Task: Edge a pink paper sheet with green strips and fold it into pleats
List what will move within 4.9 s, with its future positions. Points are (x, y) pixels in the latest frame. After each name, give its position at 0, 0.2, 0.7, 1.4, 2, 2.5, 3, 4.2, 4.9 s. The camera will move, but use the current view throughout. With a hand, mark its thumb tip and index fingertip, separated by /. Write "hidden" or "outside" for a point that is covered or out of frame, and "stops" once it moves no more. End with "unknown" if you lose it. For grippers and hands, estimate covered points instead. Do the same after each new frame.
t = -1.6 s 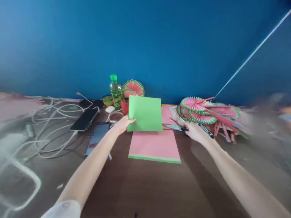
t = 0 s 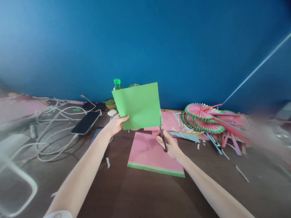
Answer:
green paper sheet: (138, 107) (139, 107) (139, 109) (140, 110) (142, 112) (144, 114) (145, 116) (147, 118) (147, 119)
left hand: (130, 117)/(131, 112) (131, 117)/(132, 112) (131, 117)/(133, 112) (132, 119)/(134, 114) (134, 122)/(136, 116) (136, 123)/(138, 117) (137, 125)/(138, 119) (138, 126)/(140, 121) (139, 127)/(141, 121)
right hand: (156, 137)/(158, 138) (157, 136)/(159, 138) (157, 137)/(160, 138) (156, 139)/(161, 140) (158, 137)/(160, 141) (160, 135)/(160, 138) (161, 134)/(162, 130) (162, 134)/(165, 129) (160, 135)/(166, 132)

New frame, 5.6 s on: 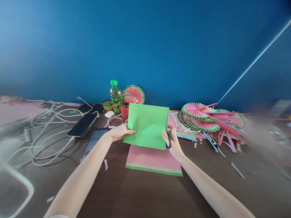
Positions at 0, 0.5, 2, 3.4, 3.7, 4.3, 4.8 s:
green paper sheet: (147, 126) (147, 127) (149, 130) (149, 133) (141, 128) (133, 115) (133, 115)
black-handled scissors: (168, 131) (168, 132) (170, 128) (171, 129) (172, 131) (172, 134) (176, 125)
thin green paper strip: hidden hidden hidden (173, 128) (171, 129) (171, 129) (179, 132)
left hand: (137, 132)/(140, 126) (138, 133)/(140, 128) (139, 135)/(141, 131) (139, 137)/(142, 133) (133, 133)/(136, 127) (128, 123)/(128, 117) (128, 123)/(128, 117)
right hand: (163, 131)/(165, 129) (162, 133)/(165, 129) (165, 128)/(166, 127) (165, 128)/(167, 126) (167, 136)/(170, 135) (169, 143)/(163, 134) (177, 132)/(170, 116)

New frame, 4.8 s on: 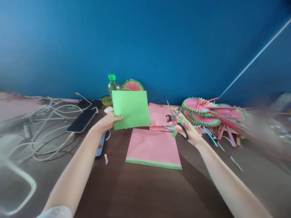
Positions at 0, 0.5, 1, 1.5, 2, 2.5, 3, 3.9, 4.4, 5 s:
green paper sheet: (131, 110) (133, 111) (135, 107) (140, 113) (141, 104) (143, 105) (146, 104) stops
black-handled scissors: (175, 119) (194, 110) (168, 133) (167, 139) (154, 140) stops
thin green paper strip: (178, 127) (178, 144) stops
left hand: (127, 118)/(126, 112) (128, 118)/(128, 112) (129, 117)/(129, 111) (131, 120)/(133, 114) (138, 114)/(139, 112) (141, 115)/(143, 112) stops
right hand: (176, 126)/(169, 111) (183, 112)/(186, 108) (167, 137)/(166, 140) (168, 148)/(166, 147) (153, 146)/(153, 148) (149, 149)/(152, 150) (149, 150)/(153, 151) (149, 152)/(154, 150) stops

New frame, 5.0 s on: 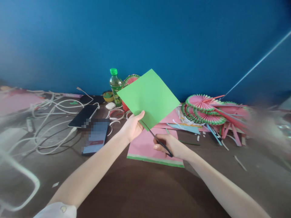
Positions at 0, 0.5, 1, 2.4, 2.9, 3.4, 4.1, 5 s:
green paper sheet: (149, 99) (148, 98) (132, 101) (145, 116) (145, 117) (145, 117) (145, 117) (135, 105)
left hand: (145, 111)/(147, 106) (144, 110)/(146, 106) (137, 107)/(136, 103) (153, 118)/(153, 117) (155, 119)/(154, 119) (154, 119)/(154, 119) (155, 119)/(155, 120) (142, 109)/(140, 108)
right hand: (151, 149)/(158, 147) (154, 148)/(160, 146) (151, 147)/(155, 146) (152, 140)/(152, 144) (152, 141)/(152, 143) (152, 141)/(152, 143) (151, 141)/(151, 143) (154, 149)/(156, 146)

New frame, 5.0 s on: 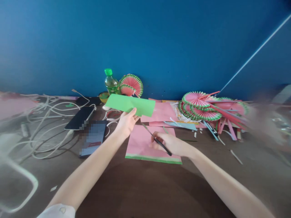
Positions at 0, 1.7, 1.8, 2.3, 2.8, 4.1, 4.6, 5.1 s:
green paper sheet: (130, 105) (159, 109) stops
black-handled scissors: (155, 138) hidden (196, 129) (197, 132) stops
thin green paper strip: (183, 140) (183, 140) (183, 140) (171, 134) (171, 143) (164, 144) stops
pink sheet with green edge: (148, 145) (148, 145) (148, 145) (155, 144) (157, 147) (163, 149) stops
left hand: (138, 108)/(136, 108) (152, 105)/(153, 98) (150, 111)/(154, 106) (147, 139)/(147, 129) (145, 147)/(148, 138) (138, 152)/(142, 144) stops

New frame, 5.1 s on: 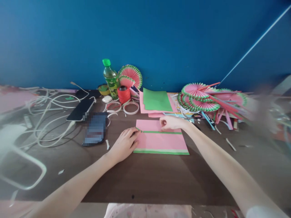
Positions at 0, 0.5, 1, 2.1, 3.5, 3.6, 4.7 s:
white tape roll: (131, 108) (131, 108) (131, 108) (131, 108) (161, 128) (161, 128) (150, 122)
left hand: (137, 140)/(142, 133) (138, 142)/(142, 133) (138, 142)/(142, 133) (132, 114)/(132, 112) (166, 144)/(169, 120) (167, 143)/(169, 121) (160, 129)/(160, 118)
right hand: (161, 131)/(164, 127) (161, 131)/(164, 127) (161, 131)/(164, 127) (165, 120)/(163, 125) (160, 119)/(154, 118) (160, 120)/(153, 118) (158, 121)/(161, 117)

